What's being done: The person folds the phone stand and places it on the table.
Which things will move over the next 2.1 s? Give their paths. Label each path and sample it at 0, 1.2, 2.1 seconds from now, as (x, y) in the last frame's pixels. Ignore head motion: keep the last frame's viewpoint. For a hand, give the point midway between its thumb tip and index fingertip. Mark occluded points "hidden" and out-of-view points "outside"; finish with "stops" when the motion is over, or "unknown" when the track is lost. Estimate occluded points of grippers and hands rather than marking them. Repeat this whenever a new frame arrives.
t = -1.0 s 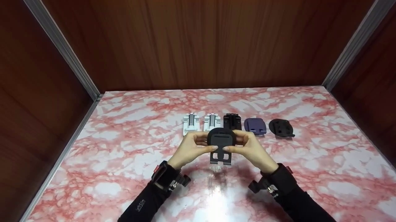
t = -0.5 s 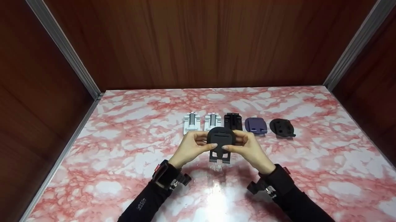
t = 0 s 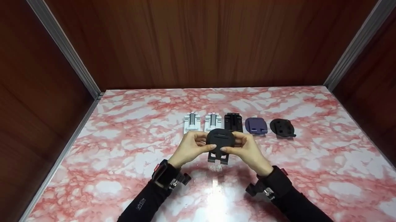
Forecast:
dark gray folding phone stand: (220, 144) (185, 123) hidden
left hand: (219, 141) (185, 119) unknown
right hand: (225, 140) (242, 126) unknown

